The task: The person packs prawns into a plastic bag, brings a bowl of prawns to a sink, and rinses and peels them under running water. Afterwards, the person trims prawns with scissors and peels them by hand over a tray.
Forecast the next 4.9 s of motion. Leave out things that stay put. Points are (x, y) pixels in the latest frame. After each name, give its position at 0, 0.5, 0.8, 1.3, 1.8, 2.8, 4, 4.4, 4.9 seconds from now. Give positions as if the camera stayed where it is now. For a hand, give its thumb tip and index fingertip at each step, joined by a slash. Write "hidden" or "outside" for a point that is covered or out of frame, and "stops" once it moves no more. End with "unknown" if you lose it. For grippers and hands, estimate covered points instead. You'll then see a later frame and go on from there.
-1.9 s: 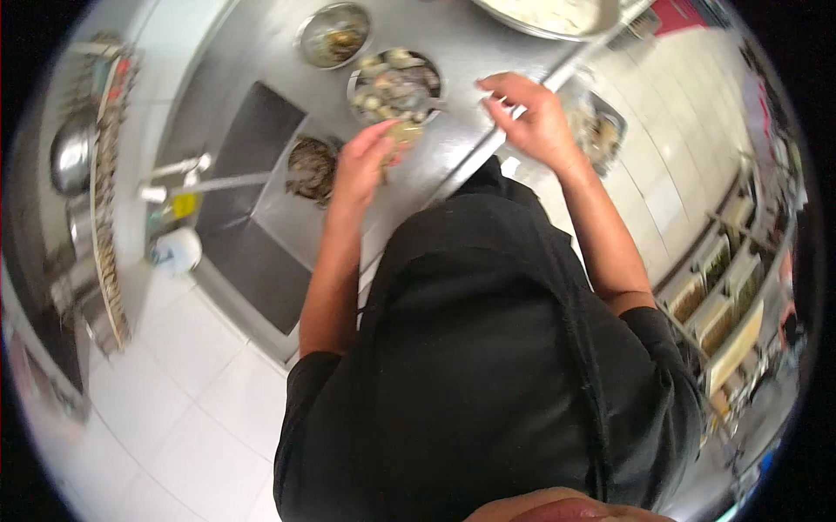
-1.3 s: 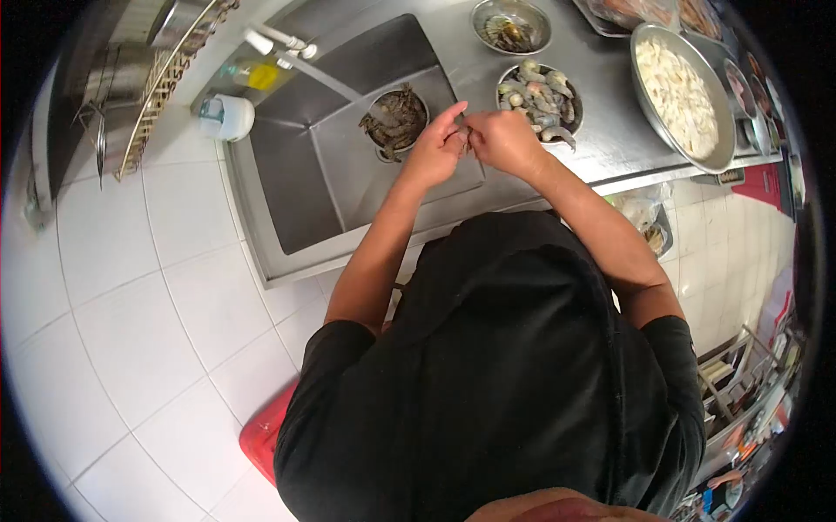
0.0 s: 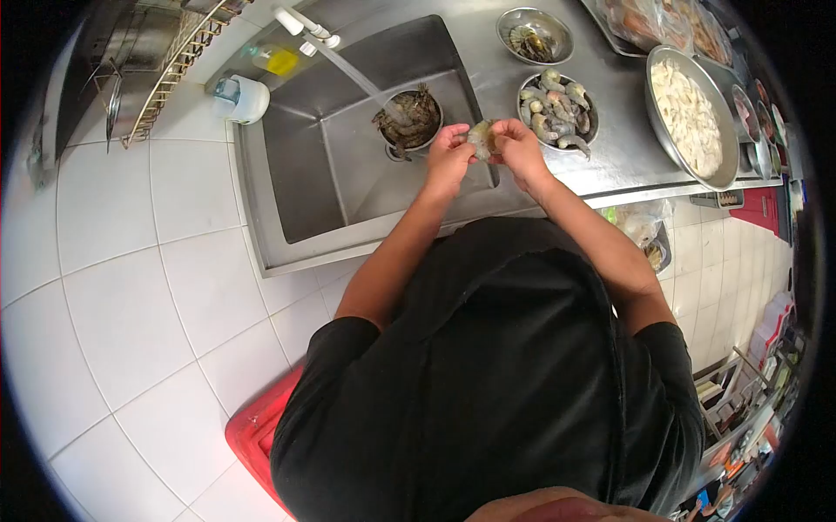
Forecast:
headless grey prawn: (481, 137) (475, 134) (467, 138) (475, 147) (490, 136) (533, 118) hidden hidden hidden
left hand: (473, 145)/(468, 127) (473, 142)/(469, 128) (461, 144)/(461, 126) (470, 146)/(477, 122) (484, 134)/(492, 110) (529, 121)/(536, 95) (396, 87)/(385, 81) (348, 67)/(343, 62) (399, 102)/(398, 99)
right hand: (492, 137)/(490, 132) (488, 131)/(488, 128) (494, 124)/(490, 118) (493, 142)/(491, 137) (514, 142)/(507, 136) (640, 133)/(632, 127) (628, 163)/(631, 154) stops

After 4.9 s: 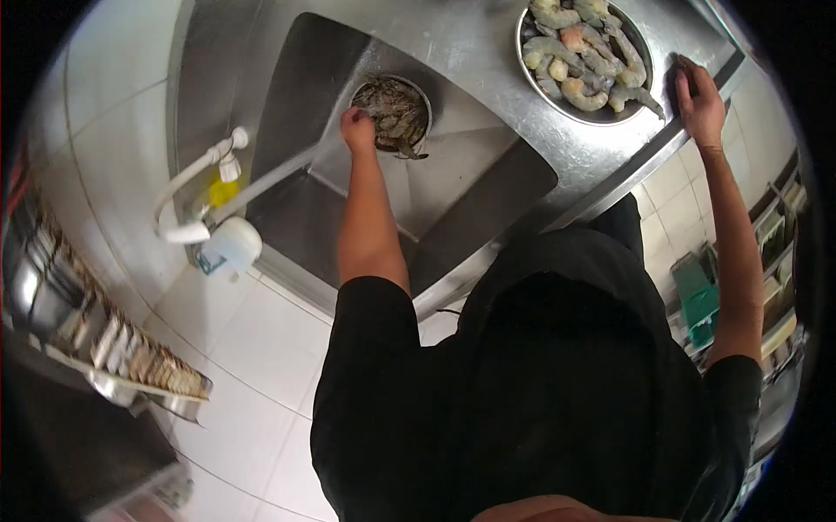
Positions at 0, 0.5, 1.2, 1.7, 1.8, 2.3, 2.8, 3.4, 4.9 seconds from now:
whole unpeeled prawn: hidden hidden (350, 129) (423, 156) (469, 173) (625, 173) (665, 135) (575, 86) (779, 189)
left hand: (362, 114)/(357, 109) (385, 105)/(380, 101) (333, 132)/(324, 132) (383, 170)/(376, 154) (432, 176)/(426, 156) (592, 174)/(564, 130) (640, 150)/(635, 126) (548, 93)/(550, 86) (775, 184)/(773, 172)
right hand: (682, 72)/(681, 57) (680, 72)/(679, 56) (681, 73)/(683, 57) (656, 209)/(670, 195) (605, 238)/(606, 230) (667, 193)/(650, 163) (711, 155)/(700, 139) (710, 93)/(702, 80) (776, 215)/(777, 191)

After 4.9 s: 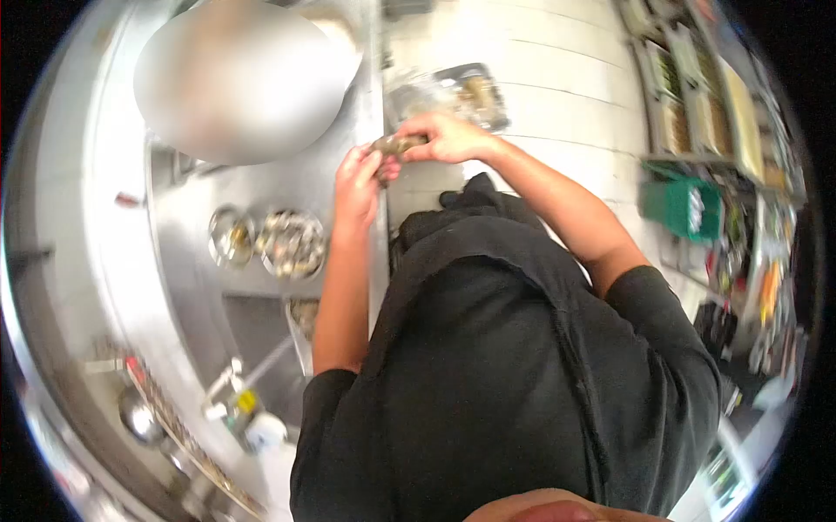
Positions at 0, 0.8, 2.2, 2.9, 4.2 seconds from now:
whole unpeeled prawn: (392, 145) (485, 103) (603, 25) (648, 43) (645, 52)
left hand: (377, 157)/(381, 147) (477, 100)/(476, 95) (602, 20)/(599, 19) (646, 38)/(645, 37) (639, 48)/(637, 47)
right hand: (407, 161)/(399, 145) (630, 133)/(629, 123) unknown

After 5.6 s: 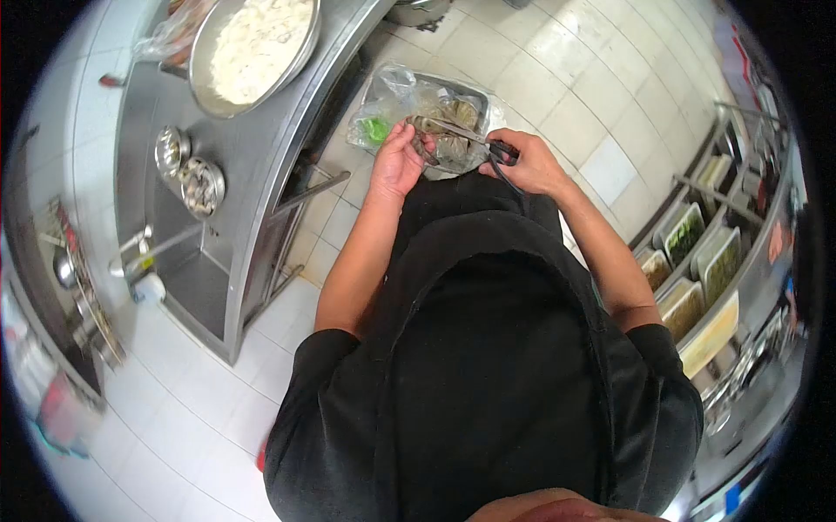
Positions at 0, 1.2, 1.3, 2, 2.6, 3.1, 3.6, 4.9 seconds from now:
whole unpeeled prawn: (427, 127) (416, 135) (417, 134) (426, 130) (423, 123) (405, 118) (409, 117) (393, 106)
black-handled scissors: (483, 142) (460, 160) (463, 157) (487, 153) (473, 158) (472, 183) (450, 158) (451, 157)
left hand: (410, 127)/(415, 118) (400, 142)/(398, 129) (407, 141)/(404, 127) (412, 140)/(409, 127) (411, 133)/(405, 119) (390, 129)/(387, 119) (393, 125)/(391, 113) (373, 113)/(371, 104)
right hand: (485, 169)/(492, 143) (462, 165)/(461, 182) (462, 159)/(461, 176) (484, 157)/(482, 174) (474, 149)/(467, 170) (461, 191)/(475, 187) (449, 171)/(464, 163) (446, 171)/(461, 160)

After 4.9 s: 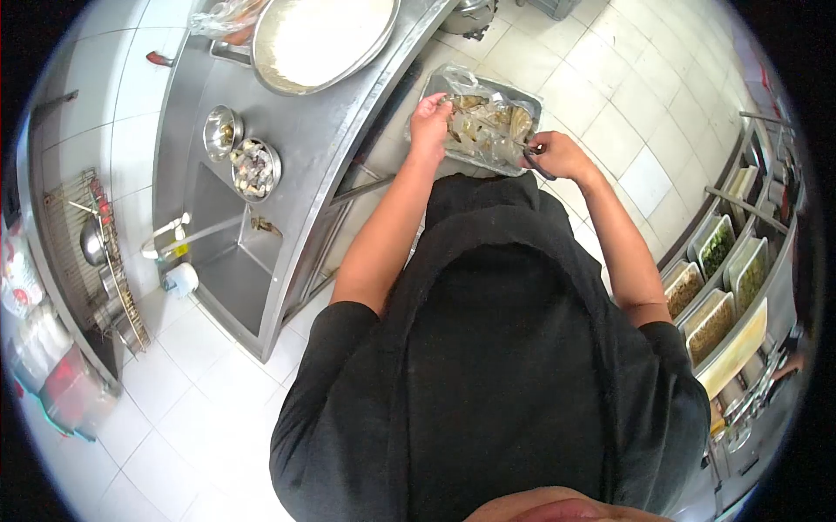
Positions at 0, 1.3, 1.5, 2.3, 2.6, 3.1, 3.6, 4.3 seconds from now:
whole unpeeled prawn: (462, 102) (246, 125) (222, 132) (224, 139) stops
black-handled scissors: (526, 150) (505, 172) (457, 158) (297, 130) (299, 129) (302, 129) (300, 129) (306, 135)
left hand: (451, 103)/(448, 94) (224, 139)/(220, 134) (199, 150)/(198, 145) (192, 230)/(191, 230) (226, 222)/(225, 221) (258, 203)/(261, 202) (232, 187)/(238, 185) (270, 222)/(273, 220)
right hand: (523, 162)/(534, 155) (499, 178)/(517, 180) (451, 160)/(461, 154) (305, 144)/(296, 125) stops

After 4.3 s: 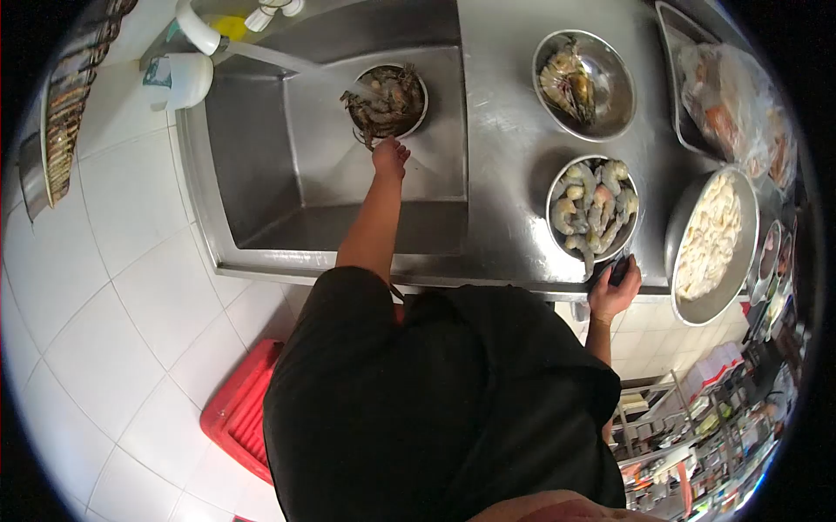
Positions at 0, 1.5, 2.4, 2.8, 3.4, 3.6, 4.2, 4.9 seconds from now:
black-handled scissors: (620, 268) (617, 265) (624, 254) (621, 246) (621, 291) (628, 273) (629, 269) (633, 262)
steel bowl of peeled prawns: (592, 209) (592, 209) (592, 209) (602, 201) (624, 195) stops
steel bowl of unpeeled prawns: (387, 102) (391, 100) (396, 149) (466, 198) (514, 209) stops
left hand: (389, 136)/(392, 136) (386, 132)/(388, 131) (361, 200)/(352, 193) (410, 233)/(408, 217) (390, 204)/(398, 178) (328, 128)/(332, 114) (276, 41)/(281, 37) (247, 22)/(255, 24)
right hand: (611, 266)/(633, 256) (607, 261)/(629, 253) (619, 256)/(617, 243) (624, 236)/(625, 233) (618, 286)/(628, 279) (618, 277)/(631, 270) (620, 271)/(639, 263) (625, 270)/(645, 260)

